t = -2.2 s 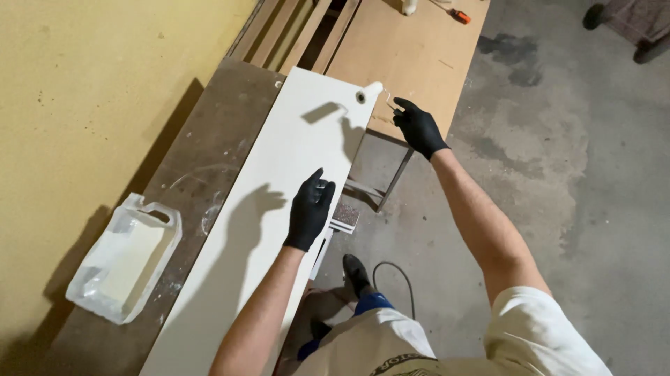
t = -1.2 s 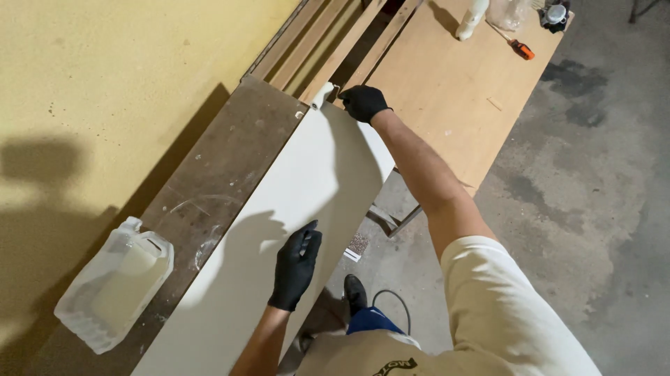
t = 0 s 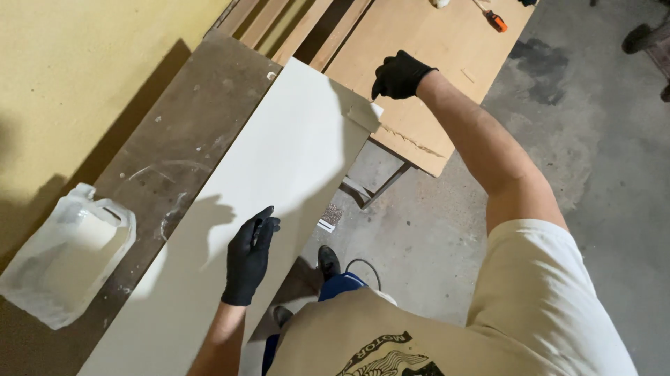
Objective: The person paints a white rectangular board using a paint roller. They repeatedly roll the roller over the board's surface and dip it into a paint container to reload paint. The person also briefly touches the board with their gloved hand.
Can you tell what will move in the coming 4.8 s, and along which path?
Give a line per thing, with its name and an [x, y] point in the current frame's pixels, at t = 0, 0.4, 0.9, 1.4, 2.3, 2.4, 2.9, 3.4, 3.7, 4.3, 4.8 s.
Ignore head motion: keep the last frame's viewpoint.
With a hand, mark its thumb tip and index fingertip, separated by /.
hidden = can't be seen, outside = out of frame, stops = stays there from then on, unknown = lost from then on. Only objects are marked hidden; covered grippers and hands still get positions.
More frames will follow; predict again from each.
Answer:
small white paint roller: [365, 115] [327, 174] [269, 267] outside outside outside outside [210, 357] [264, 271] [343, 126] [339, 122]
left hand: [268, 224]/[271, 209] [233, 265]/[234, 247] outside/[146, 375] outside outside outside outside outside/[204, 372] [251, 292]/[260, 279] [330, 138]/[336, 137] [326, 130]/[329, 127]
right hand: [382, 90]/[373, 100] [332, 154]/[343, 146] [277, 247]/[287, 246] [210, 355]/[220, 352] outside outside outside outside outside [323, 374]/[318, 363] [329, 358]/[323, 344]

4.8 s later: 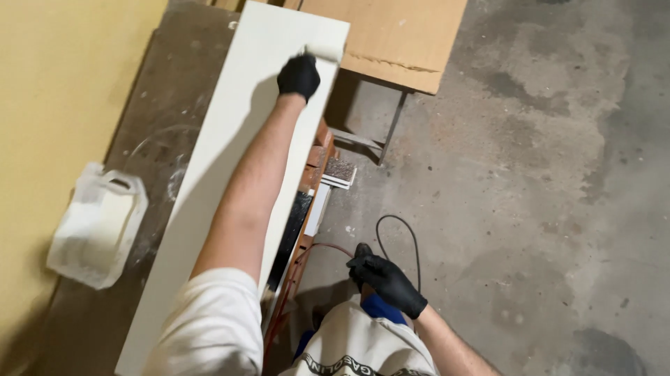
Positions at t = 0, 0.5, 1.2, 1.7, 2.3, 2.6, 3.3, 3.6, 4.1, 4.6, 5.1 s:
small white paint roller: [318, 52] [252, 232] outside [207, 317] [272, 111] [297, 32] [263, 84] [229, 186] [173, 344] [163, 354] [197, 222]
left hand: [307, 63]/[311, 62] [244, 256]/[251, 244] outside [200, 343]/[208, 330] [266, 125]/[273, 126] [289, 44]/[296, 45] [256, 94]/[260, 100] [220, 207]/[229, 198] [167, 373]/[174, 364] outside/[161, 374] [189, 240]/[199, 232]
right hand: [356, 273]/[349, 263] [339, 312]/[334, 295] outside outside/[291, 373] [348, 310]/[347, 309] [384, 287]/[376, 284] [385, 287]/[375, 284] [358, 318]/[348, 314] outside outside [314, 360]/[311, 334]

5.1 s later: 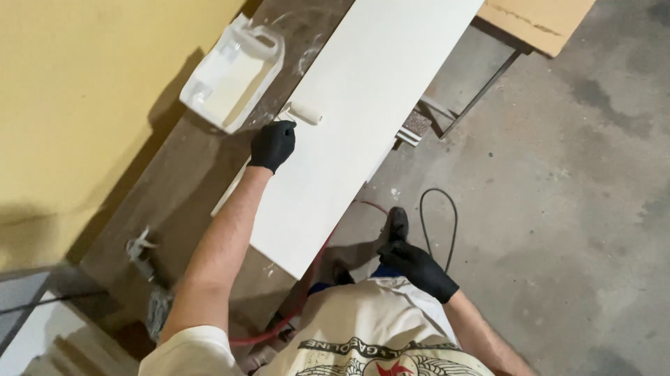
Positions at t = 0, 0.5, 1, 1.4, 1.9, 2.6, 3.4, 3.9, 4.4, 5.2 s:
small white paint roller: [300, 114] outside outside outside [282, 121] [224, 209] [275, 134] [350, 11] outside outside
left hand: [290, 129]/[297, 126] outside outside outside/[353, 5] [269, 137]/[270, 142] [213, 228]/[217, 224] [263, 149]/[266, 152] [337, 24]/[344, 24] outside [357, 7]/[361, 9]
right hand: [387, 261]/[385, 240] [440, 173]/[429, 166] [466, 164]/[454, 168] [457, 174]/[445, 178] [402, 241]/[399, 227] [341, 296]/[342, 284] [377, 260]/[377, 248] [439, 204]/[431, 199] [464, 192]/[452, 191] [459, 192]/[446, 196]

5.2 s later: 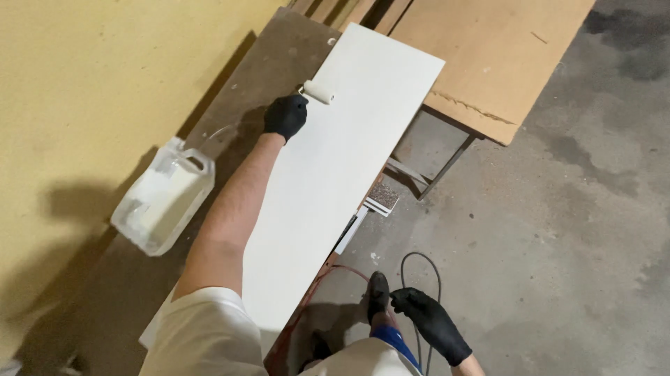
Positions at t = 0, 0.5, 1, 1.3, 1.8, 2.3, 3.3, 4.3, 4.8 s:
small white paint roller: [314, 92] [232, 228] [172, 323] [179, 329] [228, 245] [300, 123] [361, 47] [212, 275] [178, 328]
left hand: [302, 104]/[308, 103] [219, 247]/[226, 241] [157, 350]/[164, 341] [163, 357]/[172, 348] [215, 262]/[224, 255] [287, 140]/[296, 135] [348, 59]/[354, 61] [200, 297]/[208, 289] [162, 357]/[171, 343]
right hand: [403, 299]/[392, 301] [339, 368]/[344, 341] outside outside outside [374, 336]/[373, 322] [425, 301]/[414, 298] outside/[321, 375] outside

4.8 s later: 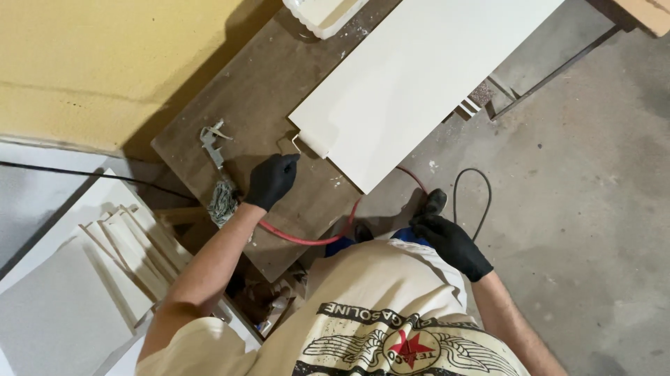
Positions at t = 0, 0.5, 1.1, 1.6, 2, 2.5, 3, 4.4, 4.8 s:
small white paint roller: [309, 143] [342, 122] outside outside outside outside [417, 50] [369, 118] [447, 41]
left hand: [293, 164]/[298, 157] [328, 139]/[334, 136] [443, 13]/[448, 13] outside outside outside [402, 66]/[406, 62] [353, 136]/[359, 133] [432, 55]/[435, 53]
right hand: [418, 231]/[418, 214] [428, 222]/[428, 211] [486, 184]/[476, 185] [559, 122]/[546, 119] [559, 136]/[546, 131] [544, 147]/[532, 141] [469, 190]/[467, 178] [436, 204]/[437, 200] [489, 182]/[488, 171]

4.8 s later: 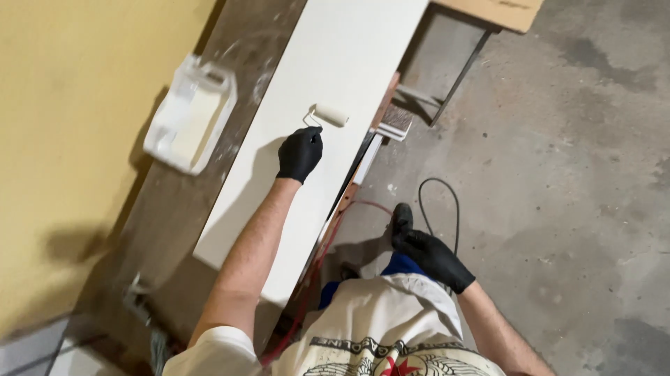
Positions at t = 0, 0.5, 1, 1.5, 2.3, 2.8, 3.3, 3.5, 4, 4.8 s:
small white paint roller: [326, 116] outside outside [375, 32] [272, 250] [270, 278] [296, 220] [315, 176] [389, 44] outside
left hand: [316, 134]/[321, 129] [378, 3]/[386, 3] outside [367, 49]/[368, 47] [265, 277]/[270, 266] [260, 308]/[263, 298] [286, 245]/[291, 235] [305, 199]/[310, 190] [378, 63]/[381, 59] outside
right hand: [401, 247]/[402, 230] [452, 193]/[440, 190] [461, 194]/[450, 189] [446, 203]/[440, 192] [360, 312]/[360, 294] [349, 315]/[352, 299] [357, 297]/[366, 278] [378, 272]/[385, 256] [435, 221]/[434, 209] [465, 217]/[455, 211]

